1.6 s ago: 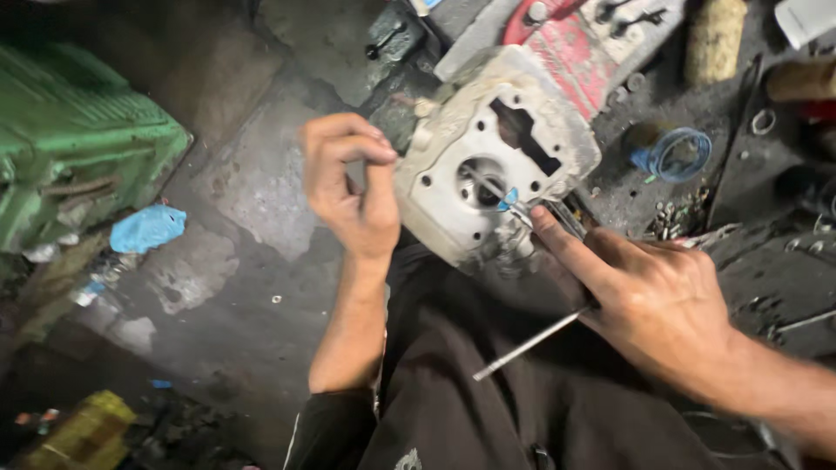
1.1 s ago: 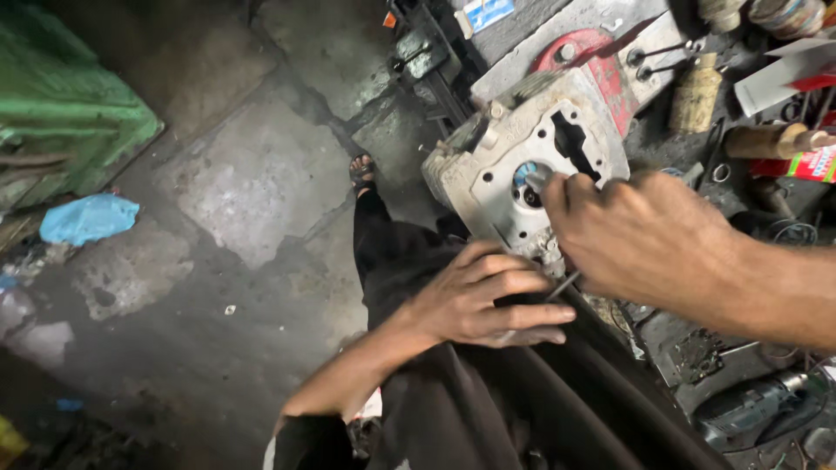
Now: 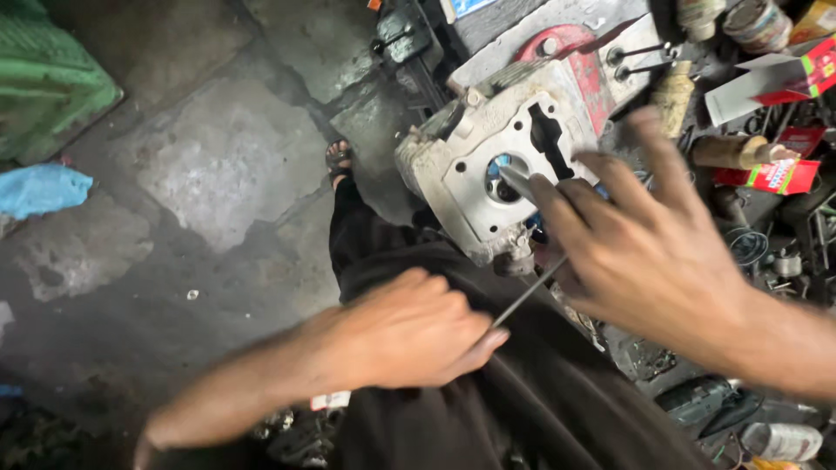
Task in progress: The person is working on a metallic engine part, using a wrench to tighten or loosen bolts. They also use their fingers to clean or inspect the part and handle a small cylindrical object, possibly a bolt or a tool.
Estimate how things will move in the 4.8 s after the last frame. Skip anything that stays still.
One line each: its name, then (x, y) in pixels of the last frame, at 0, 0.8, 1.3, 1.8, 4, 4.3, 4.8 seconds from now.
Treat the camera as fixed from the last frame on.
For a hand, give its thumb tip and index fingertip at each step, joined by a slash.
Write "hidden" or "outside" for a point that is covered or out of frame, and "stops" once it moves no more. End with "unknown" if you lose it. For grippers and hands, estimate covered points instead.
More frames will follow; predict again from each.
T-handle metal wrench with blue cutter tip: (549, 248) (607, 223) (537, 282) (624, 237) (638, 217) (652, 182) (562, 267)
left hand: (507, 338)/(458, 339) (757, 111)/(651, 95) (491, 320)/(490, 258) (722, 144)/(670, 109) (788, 132)/(730, 115) (649, 219)/(560, 203) (512, 290)/(509, 220)
right hand: (539, 244)/(541, 159) (662, 202)/(639, 176) (594, 244)/(574, 203) (596, 214)/(561, 190) (601, 194)/(568, 178) (690, 233)/(693, 141) (622, 248)/(612, 194)

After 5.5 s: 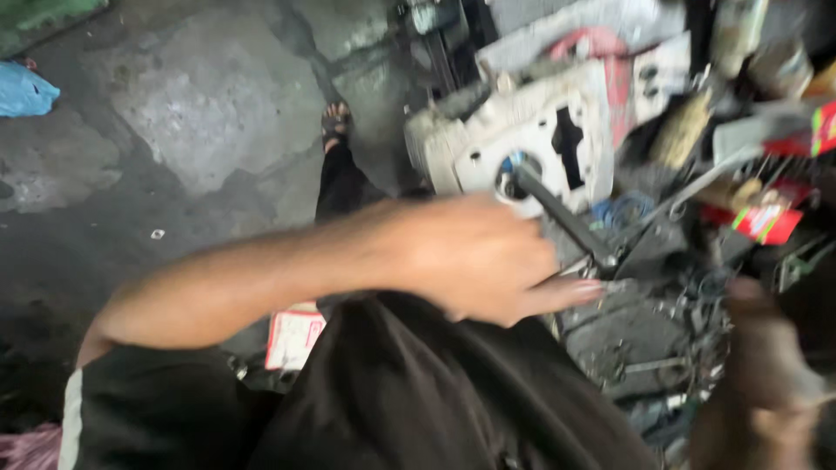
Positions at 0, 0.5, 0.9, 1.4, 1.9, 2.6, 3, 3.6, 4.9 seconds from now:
T-handle metal wrench with blue cutter tip: (594, 248) (543, 311) (609, 259) (528, 276) (611, 237) (522, 255) (548, 288) (568, 242) (601, 271)
left hand: (575, 288)/(492, 275) (503, 342)/(502, 263) (703, 183)/(660, 152) (483, 322)/(452, 311) (649, 172)/(634, 137) (478, 292)/(460, 280) (553, 239)/(584, 173) (539, 311)/(473, 271) (681, 182)/(679, 164)
right hand: (689, 315)/(723, 220) (569, 296)/(569, 234) (591, 264)/(558, 227) (548, 258)/(551, 166) (525, 249)/(568, 189) (535, 268)/(545, 168) (535, 264)/(558, 211) (678, 223)/(718, 168) (572, 258)/(566, 213)

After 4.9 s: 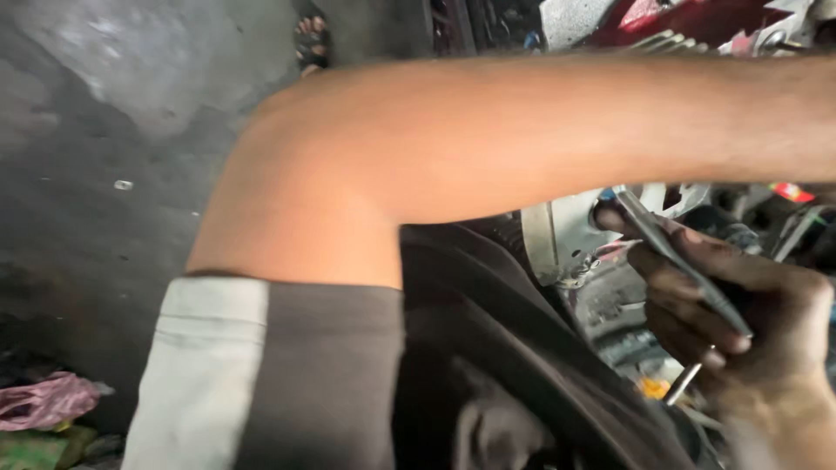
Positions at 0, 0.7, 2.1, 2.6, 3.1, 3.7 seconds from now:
T-handle metal wrench with blue cutter tip: (699, 287) (649, 256) (658, 263) (651, 269) (644, 276) hidden
left hand: (813, 184)/(808, 155) (622, 373)/(563, 320) (572, 349)/(506, 326) (697, 269)/(730, 204) (772, 243)/(769, 221) (621, 150)/(645, 107)
right hand: (691, 298)/(659, 215) (656, 270)/(670, 198) (649, 351)/(725, 293) (604, 325)/(618, 217) (719, 428)/(699, 280) (684, 407)/(704, 370)

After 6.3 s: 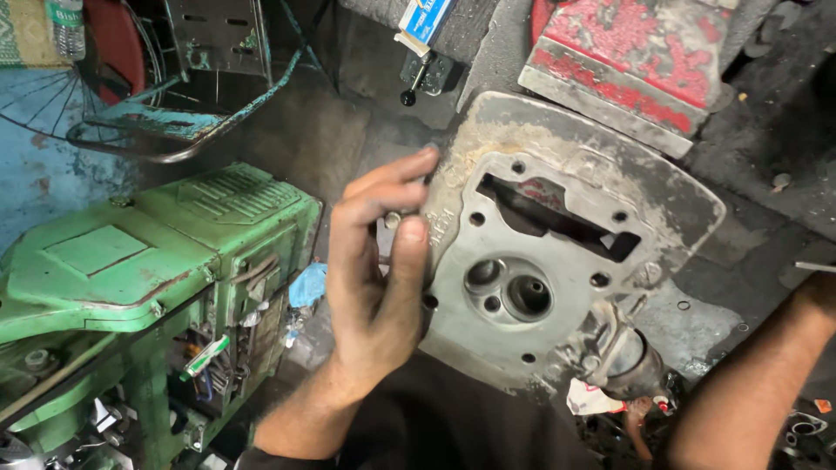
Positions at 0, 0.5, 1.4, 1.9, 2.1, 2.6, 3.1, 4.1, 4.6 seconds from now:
T-handle metal wrench with blue cutter tip: hidden hidden outside outside (775, 344) outside (687, 432) (803, 318) outside
left hand: (417, 222)/(414, 203) (397, 264)/(391, 310) (458, 312)/(446, 243) (489, 270)/(543, 255) (592, 434)/outside outside (555, 422)/(597, 393) (602, 214)/(669, 136) unknown

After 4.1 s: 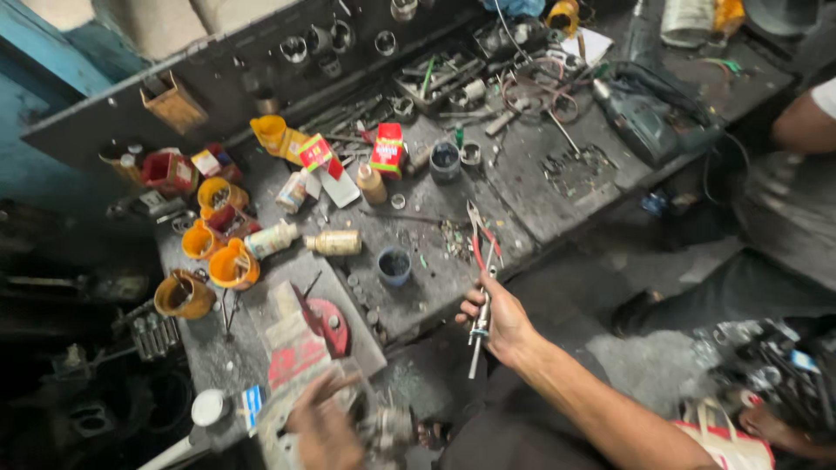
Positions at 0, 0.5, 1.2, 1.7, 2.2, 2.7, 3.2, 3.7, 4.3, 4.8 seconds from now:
T-handle metal wrench with blue cutter tip: (482, 320) (449, 120) hidden hidden hidden hidden hidden hidden hidden hidden
right hand: (481, 269)/(474, 281) (435, 110)/(438, 107) (476, 56)/(456, 51) (408, 211)/(404, 212) (384, 369)/(378, 375) (336, 427)/(311, 425) (383, 447)/(330, 433) (374, 451)/(323, 439) (322, 421)/outside (410, 306)/(386, 305)

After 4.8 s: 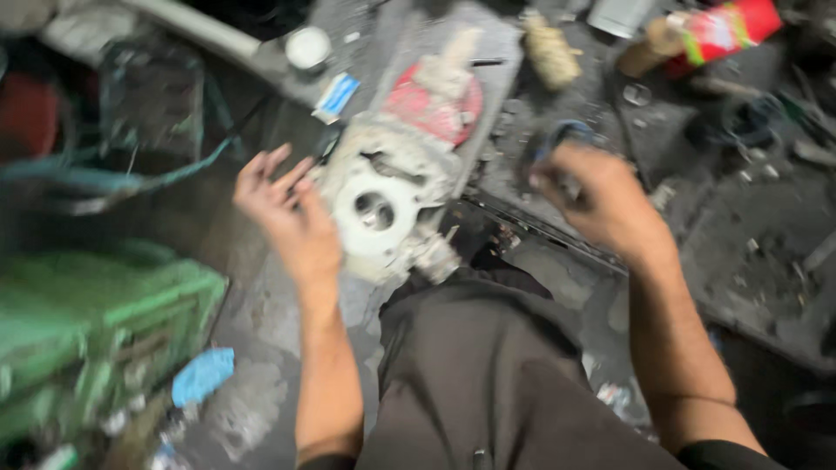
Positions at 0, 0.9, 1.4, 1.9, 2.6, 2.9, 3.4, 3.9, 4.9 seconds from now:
small metal engine valve: hidden (770, 193) (701, 174) (377, 176) (385, 180) (384, 200) (379, 201) (380, 201) hidden
left hand: (305, 188)/(260, 164) (303, 187)/(299, 172) (307, 176)/(292, 153) (319, 175)/(337, 168) (319, 175)/(342, 164) (317, 176)/(342, 170) (316, 174)/(336, 168) (315, 176)/(326, 156) (318, 175)/(336, 168)
right hand: (548, 206)/(536, 181) (761, 185)/(787, 188) (676, 179)/(709, 179) (393, 173)/(403, 166) (386, 186)/(400, 187) (390, 224)/(386, 213) (372, 243)/(369, 207) (377, 254)/(361, 204) (380, 229)/(353, 210)

